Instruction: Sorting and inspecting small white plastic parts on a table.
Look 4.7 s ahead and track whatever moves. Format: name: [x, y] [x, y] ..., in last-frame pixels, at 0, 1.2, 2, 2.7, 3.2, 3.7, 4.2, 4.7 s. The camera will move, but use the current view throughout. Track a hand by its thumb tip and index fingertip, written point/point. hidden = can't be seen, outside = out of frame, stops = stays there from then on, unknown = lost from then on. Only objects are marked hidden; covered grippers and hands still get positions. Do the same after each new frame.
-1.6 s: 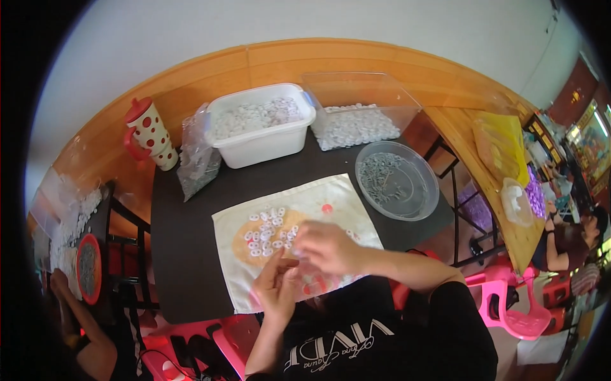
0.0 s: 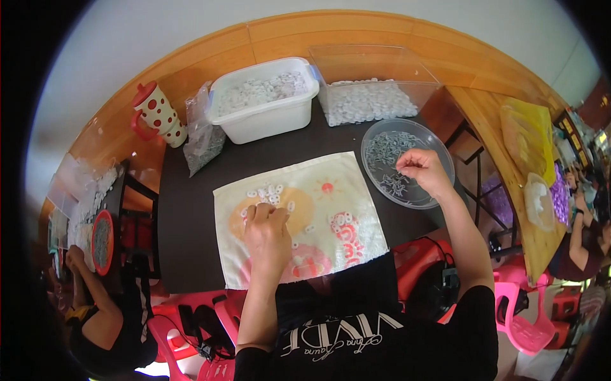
small white plastic insert: hidden hidden [311, 243] [317, 239] [311, 244] [309, 246] [306, 246] [274, 250]
left hand: [283, 219]/[284, 213] [299, 223]/[297, 218] [306, 245]/[308, 242] [311, 243]/[312, 235] [309, 248]/[309, 236] [310, 252]/[309, 242] [306, 253]/[304, 242] [273, 256]/[268, 244]
right hand: [403, 171]/[400, 169] [410, 169]/[404, 167] [398, 173]/[394, 171] [391, 177]/[388, 173] [319, 241]/[316, 240] [315, 244]/[315, 242] [317, 240]/[315, 235] [314, 244]/[304, 238]

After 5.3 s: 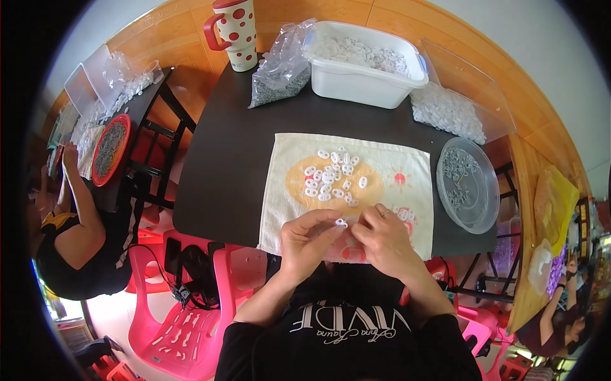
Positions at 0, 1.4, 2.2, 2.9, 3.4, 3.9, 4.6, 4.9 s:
small white plastic insert: [341, 223] [368, 234] [367, 231] [367, 237] hidden hidden hidden hidden
left hand: [339, 229]/[339, 213] [369, 241]/[373, 212] [366, 239]/[369, 217] [365, 241]/[368, 224] [336, 225]/[341, 216] [354, 232]/[359, 219] [360, 239]/[367, 217] [361, 240]/[368, 218]
right hand: [362, 238]/[357, 230] [381, 223]/[381, 220] [379, 233]/[379, 225] [382, 230]/[382, 224] [386, 223]/[388, 219] [376, 226]/[378, 222] [377, 231]/[379, 227] [378, 231]/[380, 228]

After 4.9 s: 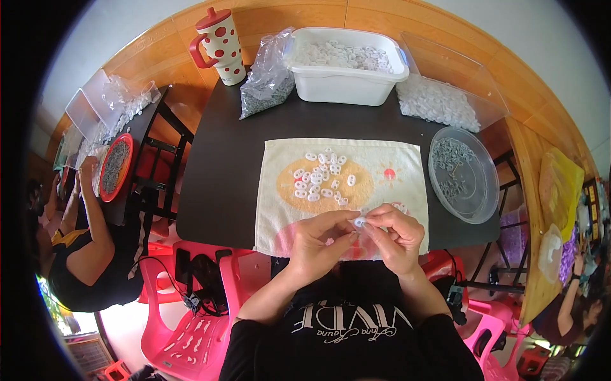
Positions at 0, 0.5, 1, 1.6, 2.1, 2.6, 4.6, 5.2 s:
white oval plastic shell: [351, 180] [351, 180] [351, 180] [351, 180] [351, 180] [351, 180] [344, 184] [369, 193]
left hand: [352, 237]/[357, 214] [354, 238]/[358, 218] [349, 239]/[360, 220] [347, 235]/[356, 224] [346, 233]/[357, 224] [337, 248]/[349, 236] [341, 230]/[343, 222] [354, 206]/[356, 205]
right hand: [368, 227]/[369, 224] [369, 231]/[366, 229] [368, 230]/[364, 229] [371, 235]/[363, 232] [369, 238]/[364, 234] [355, 256]/[360, 251] [348, 186]/[347, 184] [404, 190]/[403, 188]

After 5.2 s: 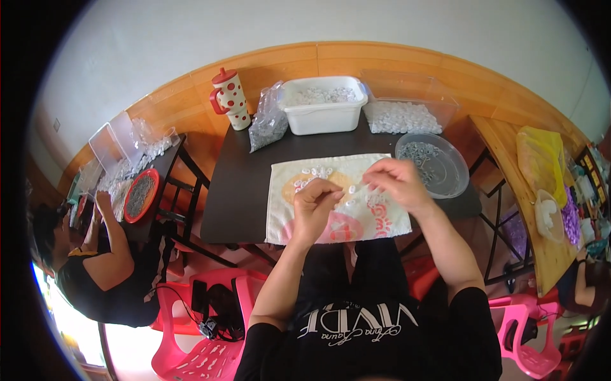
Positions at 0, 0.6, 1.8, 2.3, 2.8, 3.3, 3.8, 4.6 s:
small white plastic insert: hidden hidden [352, 206] [344, 206] stops
left hand: [340, 194]/[341, 192] [336, 209]/[334, 210] [352, 212]/[353, 198] [344, 213]/[343, 200] [344, 212]/[344, 206] [344, 208]/[346, 205] [338, 212]/[337, 206] [338, 210]/[341, 201]
right hand: [375, 175]/[373, 174] [437, 168]/[431, 165] [442, 169]/[440, 167] [444, 167]/[444, 164] [446, 174]/[440, 170] [443, 163]/[438, 160] [418, 152]/[416, 148] [437, 168]/[432, 165]

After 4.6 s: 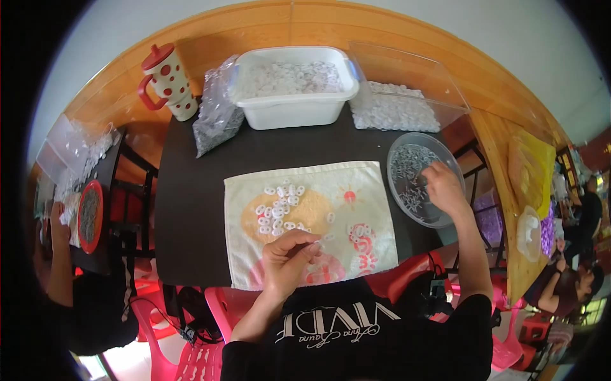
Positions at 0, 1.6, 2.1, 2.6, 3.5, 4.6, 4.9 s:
white oval plastic shell: [330, 218] [336, 213] [336, 220] [335, 228] [327, 235] [323, 244] hidden
small white plastic insert: [318, 243] [306, 239] [311, 241] [323, 245] [320, 246] hidden hidden
left hand: [314, 246]/[317, 237] [301, 245]/[302, 235] [306, 245]/[305, 228] [319, 249]/[316, 223] [319, 254]/[318, 230] [315, 253]/[317, 238] [309, 252]/[313, 240]
right hand: [431, 181]/[425, 177] [344, 216]/[339, 210] [338, 230]/[328, 222] [336, 229]/[329, 226] [329, 236]/[324, 233] [330, 247]/[322, 245] [334, 252]/[326, 249]

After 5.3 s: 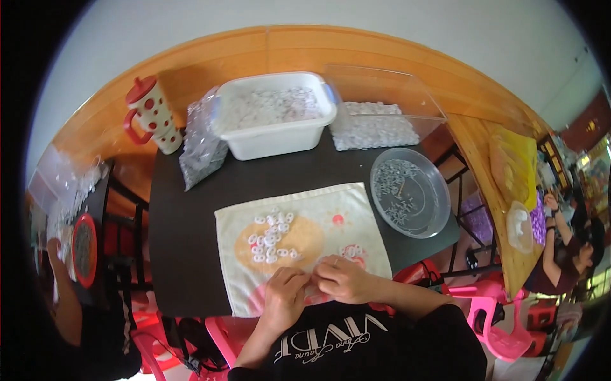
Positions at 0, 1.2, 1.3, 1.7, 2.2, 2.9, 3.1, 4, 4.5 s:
white oval plastic shell: hidden [390, 103] [385, 88] hidden hidden hidden hidden hidden hidden
left hand: [299, 284]/[308, 276] [306, 281]/[306, 267] [306, 281]/[306, 267] [284, 274]/[274, 256] [282, 274]/[276, 256] [313, 267]/[316, 254] [313, 267]/[316, 253] [329, 259]/[330, 243] [306, 253]/[309, 249]
right hand: [327, 291]/[324, 284] [398, 122]/[401, 124] [401, 121]/[401, 122] [346, 229]/[333, 219] [310, 248]/[306, 244] [410, 201]/[407, 195] [423, 196]/[419, 190] [343, 249]/[336, 243] [323, 253]/[316, 240]

